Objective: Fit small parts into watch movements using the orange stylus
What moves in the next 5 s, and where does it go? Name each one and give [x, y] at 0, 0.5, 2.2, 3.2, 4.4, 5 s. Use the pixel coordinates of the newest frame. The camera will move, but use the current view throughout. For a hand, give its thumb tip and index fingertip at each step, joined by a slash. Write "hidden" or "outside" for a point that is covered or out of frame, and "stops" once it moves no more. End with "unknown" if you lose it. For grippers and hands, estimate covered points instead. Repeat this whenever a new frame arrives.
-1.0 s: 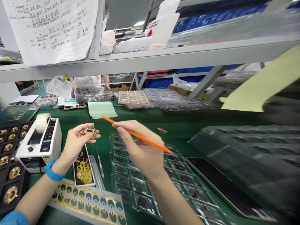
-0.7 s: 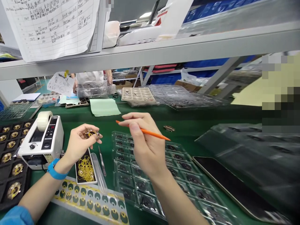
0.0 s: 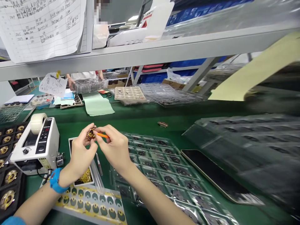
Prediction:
orange stylus: [103, 136] [112, 131] hidden [117, 128] [101, 131] [102, 127]
rose-gold watch case: [91, 134] [86, 130] [80, 127] [94, 132] [89, 131] [89, 131]
small dark round dial insert: hidden hidden hidden [94, 133] [89, 132] [87, 130]
left hand: [95, 141]/[94, 124] [86, 134]/[87, 120] [83, 131]/[84, 119] [92, 137]/[98, 121] [93, 132]/[93, 127] [94, 129]/[90, 127]

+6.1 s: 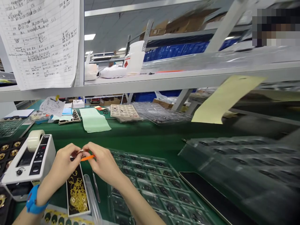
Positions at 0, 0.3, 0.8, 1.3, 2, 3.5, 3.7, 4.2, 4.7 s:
orange stylus: [87, 158] [91, 175] [101, 171] [100, 174] [96, 172] [100, 152] [98, 153] [89, 163] [94, 159]
rose-gold watch case: [80, 153] [74, 162] [81, 160] [82, 161] [79, 156] [77, 147] [77, 146] [77, 160] [80, 157]
left hand: [79, 154]/[81, 158] [79, 165]/[80, 164] [86, 157]/[81, 153] [82, 161]/[88, 155] [79, 154]/[79, 153] [79, 147]/[79, 146] [77, 146]/[80, 146] [77, 162]/[82, 155] [14, 197]/[25, 203]
right hand: [88, 152]/[84, 156] [83, 163]/[74, 154] [88, 156]/[84, 156] [87, 158]/[84, 160] [89, 156]/[88, 155] [85, 145]/[91, 158] [83, 146]/[88, 158] [78, 156]/[84, 165] unknown

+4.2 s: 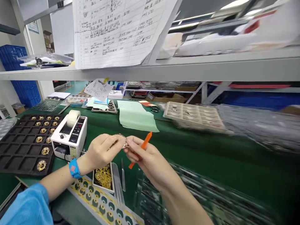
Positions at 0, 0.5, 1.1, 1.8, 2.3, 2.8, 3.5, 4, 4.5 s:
orange stylus: [141, 149] [150, 147] [162, 144] [152, 147] [149, 146] [150, 143] [139, 140] [135, 151] hidden
rose-gold watch case: [123, 142] [130, 140] [139, 137] [134, 144] [131, 145] [131, 142] [121, 143] [122, 144] [136, 142]
piece of clear tape: hidden [63, 152] [94, 136] [131, 147] [130, 147] [130, 144] [122, 144] [123, 144] hidden
left hand: [122, 144]/[130, 139] [62, 148]/[66, 156] [91, 137]/[86, 143] [128, 146]/[121, 154] [127, 147]/[119, 153] [113, 131]/[112, 136] [139, 160]/[138, 144] [91, 184]/[96, 174] [45, 164]/[46, 164]

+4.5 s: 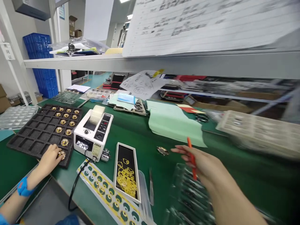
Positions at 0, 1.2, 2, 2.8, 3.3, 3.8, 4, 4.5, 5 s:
orange stylus: hidden [253, 169] [293, 189] [255, 184] [189, 177] outside [269, 182] [190, 162] [207, 159]
rose-gold watch case: [61, 155] [164, 131] [164, 133] [163, 139] [159, 137] [157, 145] [157, 142] [165, 148] [148, 132]
thin yellow backing ring: hidden [160, 131] [161, 134] [160, 139] [156, 137] [153, 144] [153, 142] [163, 149] [166, 148]
left hand: [62, 154]/[63, 153] [163, 128]/[165, 121] [172, 135]/[163, 124] [165, 138]/[164, 127] [162, 136]/[161, 127] [171, 149]/[165, 145] [170, 146]/[164, 142] [162, 155]/[176, 142] [151, 140]/[153, 127]

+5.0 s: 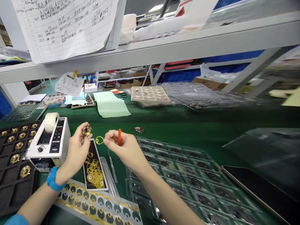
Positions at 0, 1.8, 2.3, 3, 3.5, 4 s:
orange stylus: [120, 137] [150, 117] [141, 133] [122, 166] [125, 164] [134, 138]
rose-gold watch case: [86, 131] hidden hidden [101, 142] [100, 144] [98, 140]
small dark round dial insert: hidden [140, 118] [132, 116] [112, 136] [99, 149] [105, 142]
right hand: [102, 140]/[105, 145] [152, 121]/[148, 129] [143, 117]/[127, 119] [109, 151]/[97, 145] [109, 149]/[100, 151] [109, 140]/[112, 147]

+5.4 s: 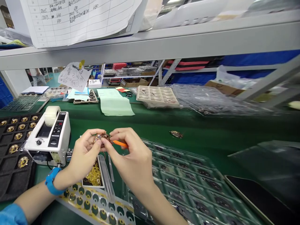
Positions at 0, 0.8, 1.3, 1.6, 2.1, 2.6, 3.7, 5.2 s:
orange stylus: [120, 144] [132, 162] [125, 157] [124, 159] [124, 159] [122, 159] [122, 166] [149, 150]
rose-gold watch case: [102, 138] [94, 134] [100, 144] [100, 145] [99, 145] [98, 144] [94, 148] [116, 132]
small dark round dial insert: [102, 138] [93, 133] hidden hidden hidden hidden hidden hidden
left hand: [108, 138]/[105, 134] [98, 135]/[95, 137] [106, 144]/[105, 137] [101, 145]/[105, 138] [98, 145]/[104, 138] [98, 145]/[104, 137] [102, 151]/[95, 144] [95, 155]/[95, 138]
right hand: [107, 138]/[110, 143] [110, 141]/[112, 140] [106, 140]/[104, 140] [105, 141]/[104, 142] [106, 143]/[104, 144] [105, 142]/[102, 143] [106, 148]/[103, 155] [120, 134]/[118, 143]

